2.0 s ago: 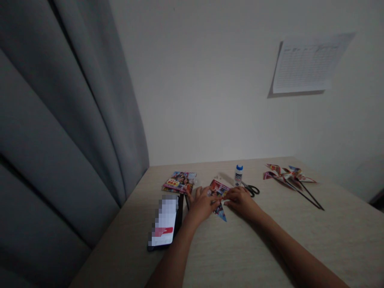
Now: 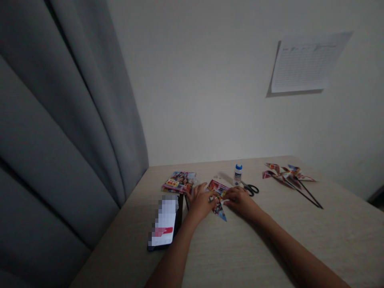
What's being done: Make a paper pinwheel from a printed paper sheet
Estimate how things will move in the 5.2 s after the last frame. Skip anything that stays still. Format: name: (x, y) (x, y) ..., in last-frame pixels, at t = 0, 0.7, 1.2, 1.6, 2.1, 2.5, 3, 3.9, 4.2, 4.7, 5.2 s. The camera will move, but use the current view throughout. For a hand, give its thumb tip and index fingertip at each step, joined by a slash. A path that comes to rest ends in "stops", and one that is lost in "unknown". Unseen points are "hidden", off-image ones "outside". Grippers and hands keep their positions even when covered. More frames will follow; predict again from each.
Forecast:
left hand: (218, 201)/(218, 195) (219, 201)/(218, 200) (220, 203)/(220, 198) (218, 204)/(216, 193) (214, 205)/(217, 192) (211, 203)/(216, 188) (212, 196)/(213, 186) (214, 197)/(214, 192) (214, 198)/(214, 194) (214, 199)/(214, 197) (213, 201)/(213, 198)
right hand: (224, 203)/(222, 199) (224, 203)/(222, 199) (224, 203)/(222, 200) (225, 201)/(222, 200) (229, 198)/(222, 193) (234, 201)/(221, 195) (228, 206)/(223, 196) (239, 186)/(236, 180) (239, 186)/(235, 177) (240, 186)/(233, 176) (244, 186)/(234, 177)

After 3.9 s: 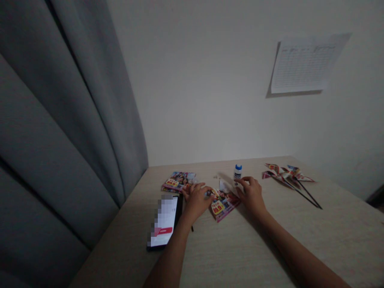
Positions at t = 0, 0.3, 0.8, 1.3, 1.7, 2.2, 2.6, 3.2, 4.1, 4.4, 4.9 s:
glue bottle with blue top: (238, 175) (238, 175) (237, 176) (238, 178) (233, 183) (234, 185) (231, 185) (224, 187) (219, 187) (225, 185) (234, 181)
right hand: (238, 187)/(235, 180) (238, 186)/(234, 177) (239, 186)/(233, 176) (244, 186)/(233, 177) (241, 190)/(230, 179) (234, 189)/(231, 178) (228, 188)/(230, 190) (222, 191)/(225, 193) (219, 193)/(222, 189) unknown

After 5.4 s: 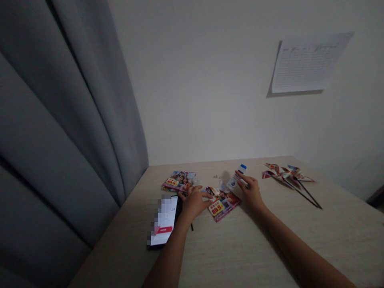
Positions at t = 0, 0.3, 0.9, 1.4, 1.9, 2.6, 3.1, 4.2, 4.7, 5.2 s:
right hand: (240, 181)/(237, 173) (240, 181)/(235, 174) (238, 183)/(230, 176) (235, 184)/(232, 175) (224, 206)/(221, 203) (225, 212)/(222, 206) (224, 214)/(222, 206) (227, 199)/(225, 199) stops

